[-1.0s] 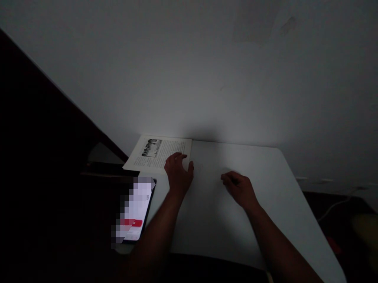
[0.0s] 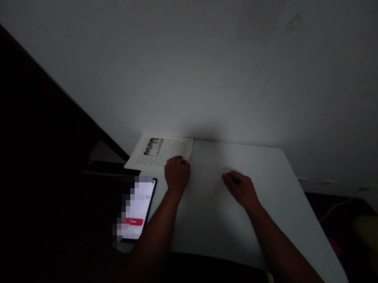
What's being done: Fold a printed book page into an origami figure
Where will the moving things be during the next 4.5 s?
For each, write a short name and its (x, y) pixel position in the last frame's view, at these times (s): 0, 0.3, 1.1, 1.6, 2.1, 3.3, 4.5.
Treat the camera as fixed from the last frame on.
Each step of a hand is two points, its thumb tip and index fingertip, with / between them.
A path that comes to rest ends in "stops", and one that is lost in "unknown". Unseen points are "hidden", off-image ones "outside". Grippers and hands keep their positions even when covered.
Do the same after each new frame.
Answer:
printed book page with a photo: (162, 153) (161, 153) (167, 152) (188, 157) (203, 163) (225, 170) (221, 177)
left hand: (185, 162)/(187, 163) (186, 162)/(187, 163) (190, 159)/(190, 160) (201, 165)/(204, 163) (207, 166)/(210, 171) (207, 172)/(207, 175) (208, 168)/(208, 172)
right hand: (224, 176)/(224, 181) (224, 176)/(223, 182) (224, 176)/(223, 182) (224, 174)/(221, 173) (227, 173)/(227, 162) (243, 170)/(236, 159) (236, 173)/(233, 161)

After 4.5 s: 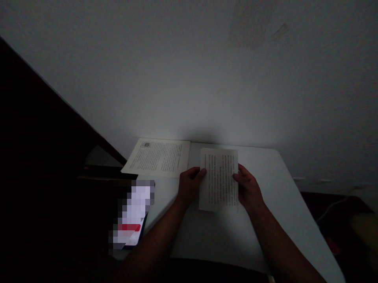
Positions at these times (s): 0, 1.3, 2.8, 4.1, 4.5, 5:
right hand: (234, 175)/(231, 163) (234, 174)/(234, 163) (233, 174)/(235, 163) (228, 175)/(230, 165) (225, 181)/(224, 174) (226, 182)/(223, 176)

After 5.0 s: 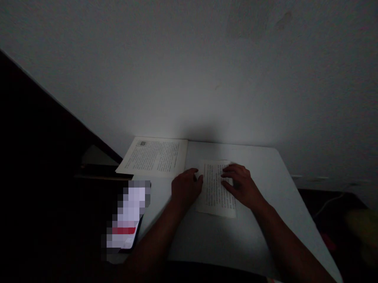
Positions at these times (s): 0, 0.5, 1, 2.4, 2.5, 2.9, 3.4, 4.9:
left hand: (201, 176)/(198, 170) (201, 180)/(202, 174) (201, 181)/(203, 174) (201, 181)/(203, 174) (201, 181)/(203, 175) (201, 181)/(204, 176) stops
right hand: (224, 183)/(221, 177) (222, 183)/(220, 177) (223, 183)/(221, 177) (224, 184)/(222, 177) (224, 184)/(222, 177) (224, 184)/(221, 177) (225, 184)/(225, 173) (234, 188)/(233, 184)

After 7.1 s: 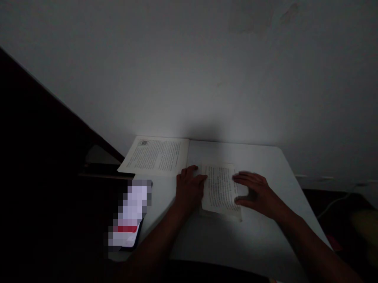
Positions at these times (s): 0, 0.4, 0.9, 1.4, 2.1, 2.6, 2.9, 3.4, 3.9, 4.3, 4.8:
left hand: (203, 181)/(207, 177) (203, 181)/(206, 177) (203, 182)/(206, 177) (202, 182)/(206, 176) (205, 182)/(208, 177) (205, 178)/(204, 169) (209, 178)/(208, 177) (211, 178)/(209, 178) stops
right hand: (237, 201)/(233, 181) (240, 216)/(234, 178) (242, 221)/(229, 172) (241, 219)/(228, 172) (231, 180)/(232, 163) (238, 173)/(245, 158) (241, 173)/(249, 157) (235, 177)/(241, 158) stops

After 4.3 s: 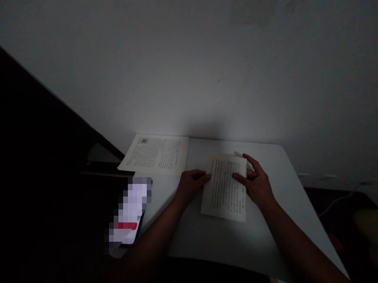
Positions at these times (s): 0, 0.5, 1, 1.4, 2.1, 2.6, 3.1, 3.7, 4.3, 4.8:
right hand: (235, 175)/(244, 155) (235, 174)/(244, 155) (235, 174)/(248, 154) (224, 182)/(226, 168) (237, 182)/(238, 173) (243, 183)/(239, 180) (239, 185)/(236, 178) (240, 186)/(236, 175) (243, 203)/(238, 183) (244, 209)/(238, 169)

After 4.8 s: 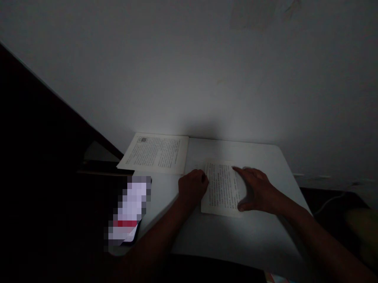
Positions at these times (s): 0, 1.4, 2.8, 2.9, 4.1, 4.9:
printed book page with a photo: (221, 187) (223, 188) (221, 189) (221, 189) (229, 181) (228, 180)
left hand: (205, 177)/(203, 179) (205, 177)/(204, 173) (211, 190)/(214, 182) (211, 190)/(214, 182) (201, 179)/(206, 173) (209, 188)/(210, 179)
right hand: (241, 207)/(236, 168) (241, 215)/(227, 167) (240, 183)/(237, 175) (240, 182)/(236, 176) (246, 187)/(246, 182) (244, 195)/(244, 185)

